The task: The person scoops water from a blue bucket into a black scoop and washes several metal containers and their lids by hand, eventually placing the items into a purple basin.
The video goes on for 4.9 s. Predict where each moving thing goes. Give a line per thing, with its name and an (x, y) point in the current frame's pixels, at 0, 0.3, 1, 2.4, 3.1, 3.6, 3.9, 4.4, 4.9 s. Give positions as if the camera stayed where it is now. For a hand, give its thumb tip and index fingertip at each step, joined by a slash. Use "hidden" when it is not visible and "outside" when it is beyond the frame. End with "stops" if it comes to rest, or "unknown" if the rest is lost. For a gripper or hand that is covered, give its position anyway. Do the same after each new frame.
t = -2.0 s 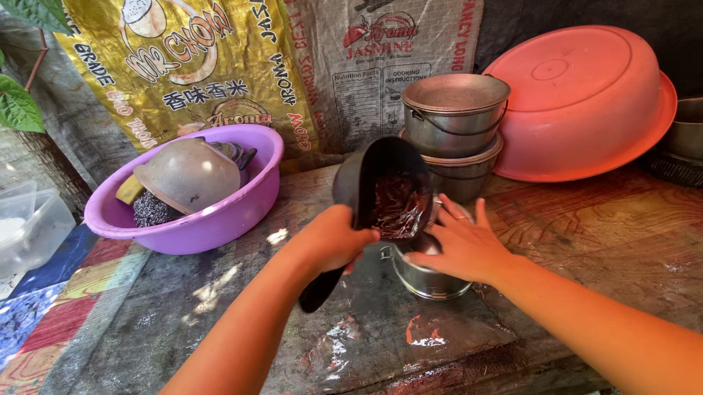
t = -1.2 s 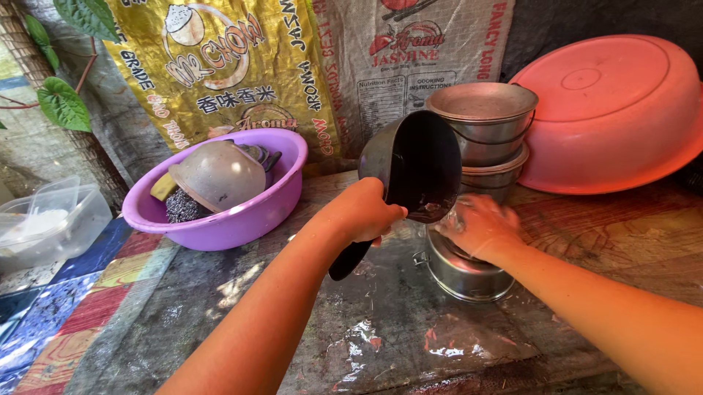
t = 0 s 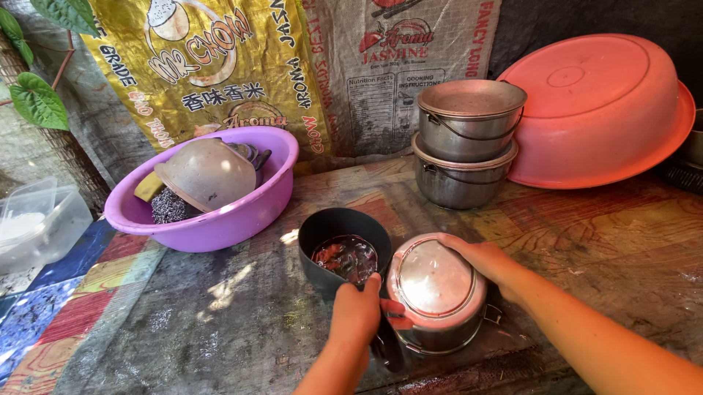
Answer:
black plastic water scoop: (346, 261) (343, 259) (328, 114) (355, 131) (385, 152) (392, 145) (367, 131) (470, 174) (510, 223)
small stainless steel pot: (436, 293) (433, 291) (392, 210) (396, 261) (396, 261) (396, 261) (396, 261) (396, 261) (388, 261)
left hand: (375, 275)/(381, 295) (373, 276)/(375, 299) (343, 155)/(322, 178) (351, 180)/(332, 191) (368, 214)/(353, 207) (370, 212)/(350, 185) (355, 207)/(334, 179) (405, 225)/(410, 232) (383, 269)/(364, 265)
right hand: (442, 237)/(449, 261) (450, 216)/(454, 240) (373, 202)/(377, 190) (398, 244)/(391, 255) (399, 201)/(406, 217) (405, 206)/(403, 211) (400, 198)/(384, 206) (503, 208)/(488, 217) (529, 196)/(541, 174)

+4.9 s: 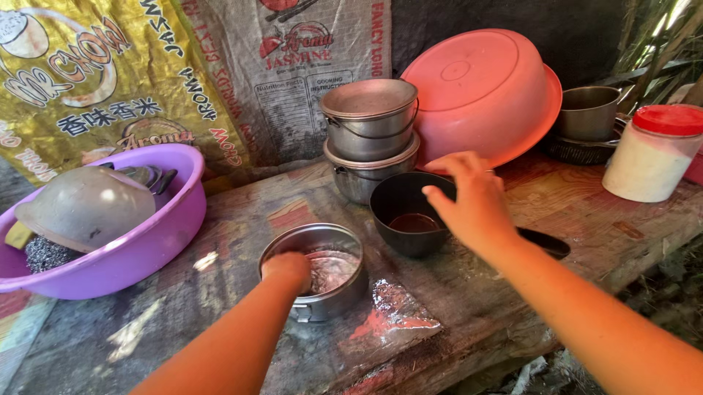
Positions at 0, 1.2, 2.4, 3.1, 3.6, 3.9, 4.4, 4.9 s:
small stainless steel pot: (317, 272) (204, 240) (269, 246) (273, 243) (278, 237) (269, 252) (264, 232) (248, 230)
left hand: (318, 280)/(299, 279) (245, 253)/(239, 253) (316, 255)/(318, 247) (315, 264)/(310, 252) (308, 268)/(305, 251) (329, 257)/(330, 241) (294, 266)/(294, 233) (313, 250)/(292, 262)
right hand: (430, 192)/(437, 170) (270, 218)/(268, 230) (317, 194)/(322, 218) (326, 188)/(323, 207) (324, 178)/(326, 186) (315, 196)/(323, 214) (312, 181)/(316, 191) (306, 174)/(304, 184)

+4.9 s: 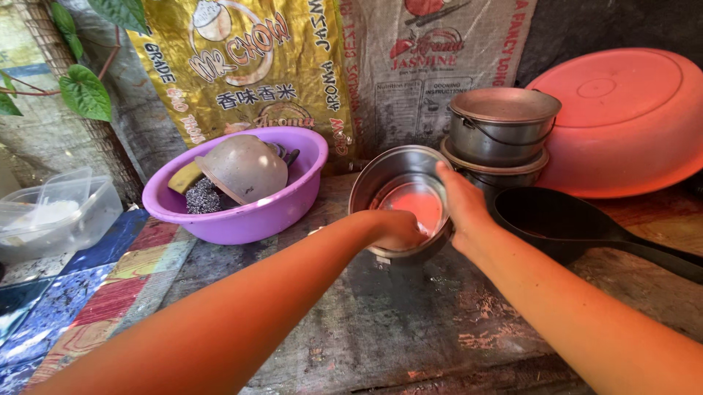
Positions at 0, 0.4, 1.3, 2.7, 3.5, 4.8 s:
small stainless steel pot: (402, 204) (413, 227) (414, 228) (315, 188) (279, 186) (197, 135)
left hand: (437, 239)/(409, 246) (454, 221)/(429, 208) (460, 218)/(424, 200) (300, 226)/(306, 218) (244, 207)/(281, 213) (230, 176)/(141, 125)
right hand: (441, 163)/(429, 174) (438, 193)/(420, 198) (432, 197)/(403, 213) (323, 174)/(337, 130) (294, 222)/(258, 173) (208, 148)/(250, 110)

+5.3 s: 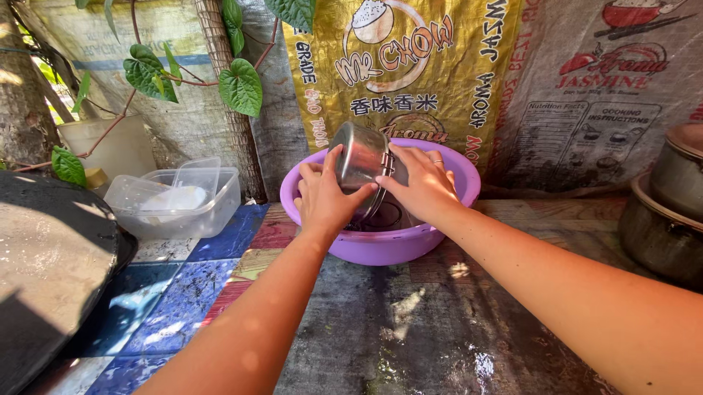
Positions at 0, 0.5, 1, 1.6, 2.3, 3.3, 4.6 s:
small stainless steel pot: (362, 167) (359, 178) (336, 158) (359, 190) (356, 191) (362, 208) (362, 208)
dull grey bowl: (406, 170) (416, 180) (415, 146) (416, 175) (409, 177) (429, 179) (429, 179)
left hand: (373, 193)/(337, 148) (368, 182)/(324, 157) (359, 172)/(287, 124) (390, 195)/(336, 145) (362, 164)/(353, 173) (374, 176)/(399, 174) (403, 206)/(397, 202)
right hand: (376, 183)/(393, 144) (405, 215)/(438, 141) (406, 191)/(439, 101) (421, 191)/(428, 158) (407, 177)/(408, 171) (478, 174)/(423, 181) (519, 184)/(471, 187)

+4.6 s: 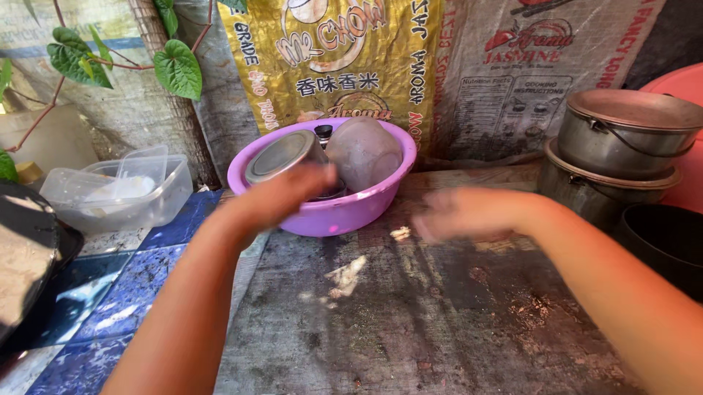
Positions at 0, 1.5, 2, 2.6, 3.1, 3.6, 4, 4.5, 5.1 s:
black plastic water scoop: (666, 248) (666, 248) (666, 248) outside hidden hidden hidden hidden hidden
left hand: (337, 172)/(340, 175) (374, 168)/(383, 173) (391, 183)/(370, 172) (599, 279)/(582, 281) outside unknown
right hand: (434, 146)/(404, 157) (369, 159)/(361, 168) (541, 167)/(574, 147) (697, 303)/outside outside unknown

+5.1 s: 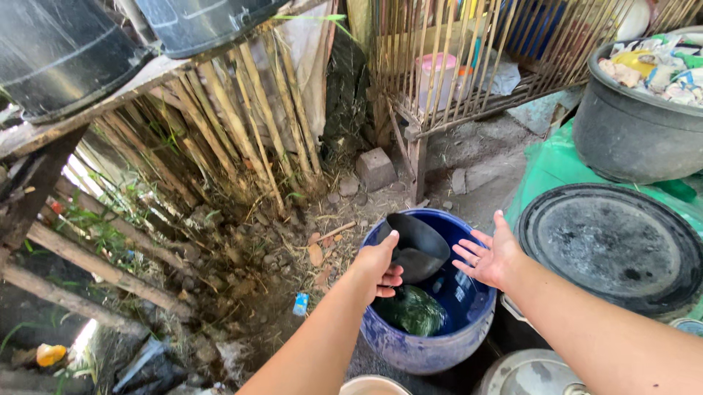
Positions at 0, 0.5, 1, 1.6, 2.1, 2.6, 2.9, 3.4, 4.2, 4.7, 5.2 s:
black plastic water scoop: (414, 247) (417, 247) (409, 248) (402, 245) (408, 238) (408, 230) (402, 228) (395, 223) (397, 215) (392, 211) (392, 211)
left hand: (396, 234)/(396, 255) (405, 240)/(404, 252) (397, 238)/(391, 246) (376, 240)/(390, 255) (374, 233)/(400, 256) (381, 226)/(406, 247) (379, 224)/(405, 243) (376, 224)/(400, 240) (381, 211)/(405, 228) (378, 210)/(400, 226) (376, 209)/(399, 225)
right hand: (501, 212)/(471, 231) (498, 209)/(471, 230) (507, 202)/(467, 225) (499, 203)/(470, 229) (494, 204)/(464, 228) (494, 198)/(463, 222) (494, 200)/(459, 222) (489, 195)/(455, 217) (486, 194)/(453, 216) (483, 193)/(452, 214) (481, 192)/(447, 212)

